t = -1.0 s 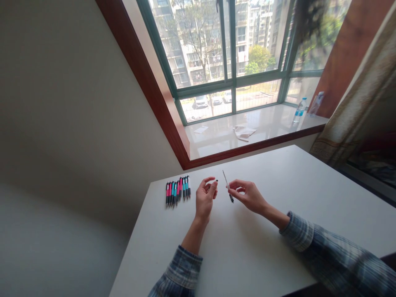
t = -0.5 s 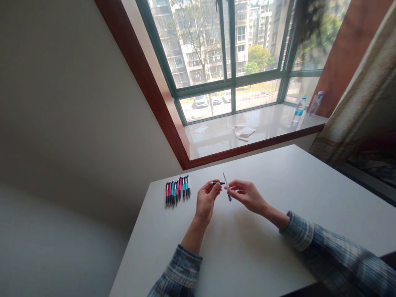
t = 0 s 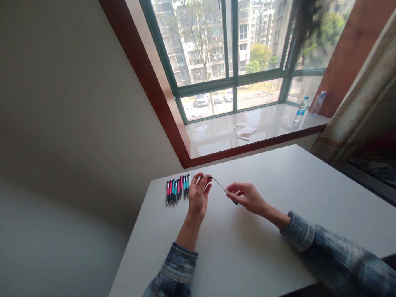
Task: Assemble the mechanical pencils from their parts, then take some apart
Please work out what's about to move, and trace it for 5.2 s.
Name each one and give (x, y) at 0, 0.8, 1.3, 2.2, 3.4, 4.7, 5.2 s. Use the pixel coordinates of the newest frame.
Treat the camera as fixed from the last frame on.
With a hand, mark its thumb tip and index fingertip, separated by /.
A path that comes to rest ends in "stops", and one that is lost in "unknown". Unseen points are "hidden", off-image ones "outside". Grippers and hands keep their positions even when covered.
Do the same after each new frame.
white mechanical pencil: (229, 194) (230, 192) (229, 191) (229, 192) (225, 187) (222, 186) (222, 184)
black pencil grip with tip: (207, 177) (208, 178) (218, 182) (220, 183) (214, 181) (211, 180) (211, 180)
left hand: (207, 177)/(203, 175) (210, 177)/(207, 170) (221, 183)/(215, 179) (226, 188)/(223, 185) (218, 182)/(219, 179) (215, 180)/(216, 178) (215, 180)/(217, 178)
right hand: (228, 195)/(226, 194) (229, 193)/(226, 192) (228, 191)/(224, 191) (229, 188)/(227, 190) (231, 185)/(227, 197) (228, 191)/(229, 195) (229, 190)/(231, 196)

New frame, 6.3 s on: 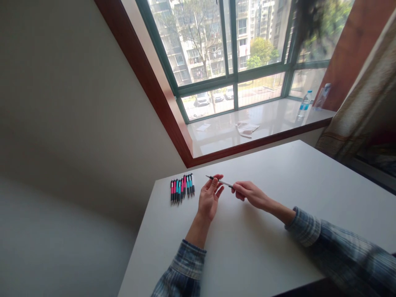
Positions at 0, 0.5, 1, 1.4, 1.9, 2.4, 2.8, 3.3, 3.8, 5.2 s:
white mechanical pencil: (225, 183) (225, 182) (225, 182) (224, 184) (254, 179) (257, 184) (255, 186) (255, 187) (257, 185) (225, 177)
black pencil grip with tip: (213, 178) (212, 178) (212, 177) (212, 178) (251, 190) (253, 197) (252, 199) (252, 200) (252, 199) (227, 187)
left hand: (218, 179)/(219, 177) (217, 178)/(219, 176) (217, 178)/(219, 177) (217, 180)/(220, 178) (225, 192)/(222, 174) (226, 193)/(227, 182) (228, 193)/(228, 183) (229, 193)/(230, 184) (231, 194)/(233, 186) (230, 186)/(226, 181)
right hand: (233, 185)/(234, 196) (232, 185)/(234, 193) (232, 186)/(230, 187) (232, 187)/(232, 194) (253, 167)/(254, 167) (256, 165)/(262, 177) (254, 166)/(260, 178) (253, 167)/(259, 179) (255, 165)/(260, 178) (234, 185)/(232, 181)

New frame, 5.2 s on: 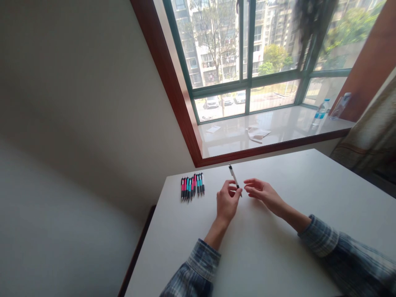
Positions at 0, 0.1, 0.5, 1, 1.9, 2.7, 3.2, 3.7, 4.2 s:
white mechanical pencil: (235, 180) (226, 175) (215, 176) (214, 179) (213, 180) (214, 182) (208, 181) stops
black pencil grip with tip: (239, 190) (230, 185) (223, 186) (216, 188) (224, 189) (224, 196) (217, 195) (211, 194) (205, 194)
left hand: (242, 189)/(238, 184) (232, 185)/(227, 175) (216, 183)/(218, 179) (218, 187)/(218, 183) (226, 188)/(224, 187) (225, 196)/(225, 192) (219, 193)/(214, 186) (207, 194)/(206, 185) (192, 184)/(189, 179)
right hand: (246, 188)/(244, 184) (244, 191)/(242, 189) (242, 197)/(239, 199) (243, 200)/(240, 202) (272, 235)/(265, 234) (278, 266)/(273, 267) (274, 265)/(268, 267) (257, 262)/(251, 265) (243, 199)/(241, 201)

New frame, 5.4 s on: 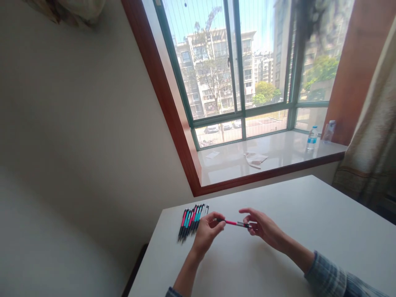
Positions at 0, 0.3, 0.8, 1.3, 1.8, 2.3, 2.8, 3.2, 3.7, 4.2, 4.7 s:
pink mechanical pencil: (232, 223) (230, 221) (232, 230) (226, 236) (225, 231) (228, 230) (234, 220) (234, 218) (237, 218) stops
black pencil grip: (220, 220) (221, 216) (225, 223) (220, 228) (218, 223) (220, 224) (226, 222) (226, 221) (229, 219) stops
small silver pencil tip: (215, 219) (214, 213) (220, 219) (214, 222) (212, 219) (214, 221) (219, 223) (220, 223) (223, 221) (222, 223) (218, 220)
left hand: (227, 223)/(225, 222) (219, 218)/(223, 215) (219, 218)/(223, 215) (214, 222)/(220, 220) (211, 221)/(215, 214) (216, 220)/(216, 220) (222, 221)/(219, 228) (222, 221)/(220, 221) (225, 225)/(223, 221) (225, 225)/(222, 222) (219, 219)/(218, 223)
right hand: (245, 211)/(238, 214) (238, 222)/(235, 233) (233, 232)/(228, 240) (228, 236)/(224, 245) (227, 231)/(222, 237) (230, 226)/(226, 227) (238, 217)/(236, 216) (239, 215)/(238, 214) stops

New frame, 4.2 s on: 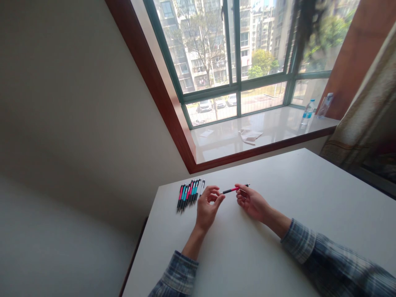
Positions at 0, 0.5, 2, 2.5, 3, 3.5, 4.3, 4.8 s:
pink mechanical pencil: (235, 189) (237, 188) (225, 198) (225, 200) (227, 197) (225, 204) (227, 196) (227, 195)
small silver pencil tip: (220, 193) (216, 191) (219, 181) stops
left hand: (224, 195)/(220, 193) (217, 190)/(216, 194) (216, 187)/(221, 185) (216, 187)/(223, 187) (221, 186)/(225, 187) (218, 188)/(225, 189) (220, 187)/(223, 180) (221, 187)/(224, 182)
right hand: (237, 186)/(237, 185) (239, 185)/(239, 185) (229, 199)/(225, 199) (228, 202)/(222, 206) (227, 199)/(224, 205) (228, 206)/(226, 214) (229, 198)/(225, 202) (229, 200)/(225, 203)

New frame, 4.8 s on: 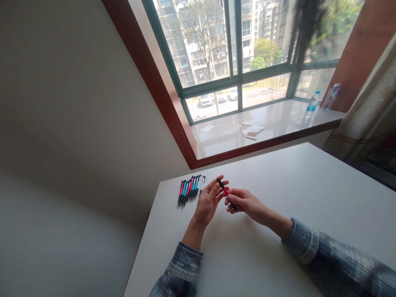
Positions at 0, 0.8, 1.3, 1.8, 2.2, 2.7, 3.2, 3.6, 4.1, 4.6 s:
pink mechanical pencil: (226, 192) (227, 194) (229, 195) (229, 196) (229, 194) (234, 193) (241, 190) (240, 187) (231, 178) (230, 180)
black pencil grip: (221, 183) (222, 185) (223, 186) (223, 190) (221, 186) (208, 181) (225, 186) (230, 185) (228, 176) (224, 179)
left hand: (219, 184)/(222, 178) (219, 184)/(223, 180) (222, 185)/(225, 182) (222, 185)/(224, 186) (221, 184)/(221, 184) (206, 179)/(208, 176) (231, 189)/(227, 186) (224, 185)/(222, 183) (221, 191)/(218, 180) (222, 190)/(216, 178)
right hand: (227, 197)/(224, 200) (227, 199)/(222, 189) (227, 198)/(224, 193) (227, 200)/(227, 194) (228, 199)/(225, 193) (231, 199)/(228, 196) (228, 193)/(230, 193) (233, 192)/(233, 186) (230, 181)/(229, 175) (226, 184)/(226, 178)

